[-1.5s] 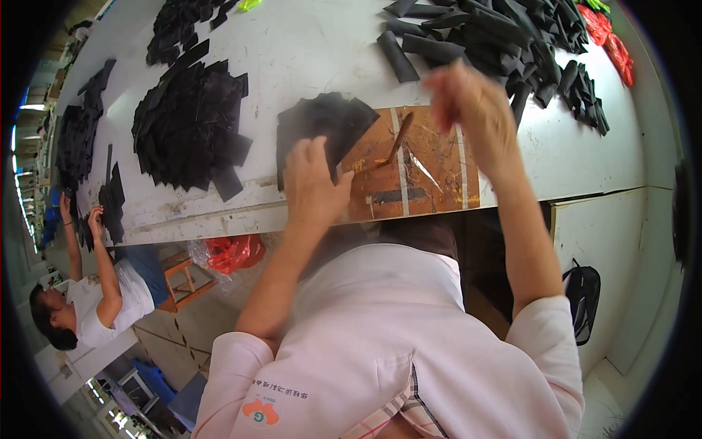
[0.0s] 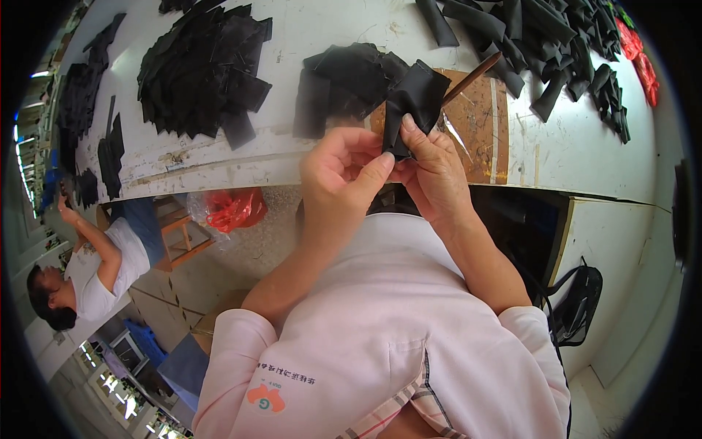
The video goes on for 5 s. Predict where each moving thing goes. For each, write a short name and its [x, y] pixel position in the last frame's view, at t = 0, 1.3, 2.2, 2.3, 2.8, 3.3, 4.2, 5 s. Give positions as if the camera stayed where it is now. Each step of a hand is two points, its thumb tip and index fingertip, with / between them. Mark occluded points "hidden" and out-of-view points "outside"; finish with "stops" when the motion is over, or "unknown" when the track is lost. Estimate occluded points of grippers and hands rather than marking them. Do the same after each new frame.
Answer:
black fabric sleeve piece: [415, 108] [394, 140] [459, 130] [484, 120] [437, 57] [482, 126] [430, 76] [429, 76]
left hand: [391, 158]/[383, 136] [383, 159]/[383, 131] [451, 127]/[441, 111] [467, 79]/[469, 64] [397, 38]/[418, 23] [472, 114]/[443, 58] [450, 78]/[452, 58] [405, 34]/[428, 45]
right hand: [410, 114]/[393, 137] [402, 155]/[406, 158] [478, 116]/[481, 124] [504, 80]/[499, 99] [459, 54]/[461, 88] [462, 71]/[457, 100] [426, 136]/[445, 111] [422, 128]/[446, 117]

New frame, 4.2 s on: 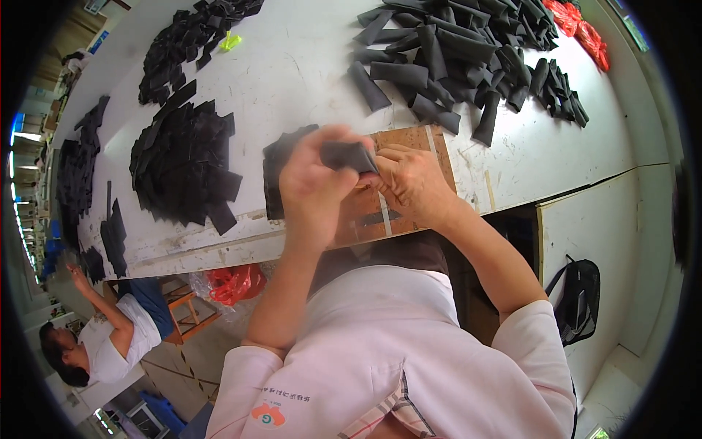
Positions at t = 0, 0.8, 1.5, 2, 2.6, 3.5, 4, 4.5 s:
black fabric sleeve piece: hidden hidden [307, 154] [332, 193] [337, 182] [326, 195] [319, 198] [325, 198]
left hand: [353, 162]/[352, 143] [307, 141]/[328, 142] [312, 169]/[312, 165] [303, 228]/[292, 206] [319, 230]/[318, 214] [305, 219]/[304, 212] [317, 216]/[310, 210] [313, 210]/[307, 193]
right hand: [365, 203]/[376, 178] [358, 198]/[377, 183] [362, 203]/[366, 224] [327, 188]/[321, 184] [332, 179]/[327, 189] [325, 205]/[331, 209] [338, 212]/[335, 203] [336, 203]/[343, 213]

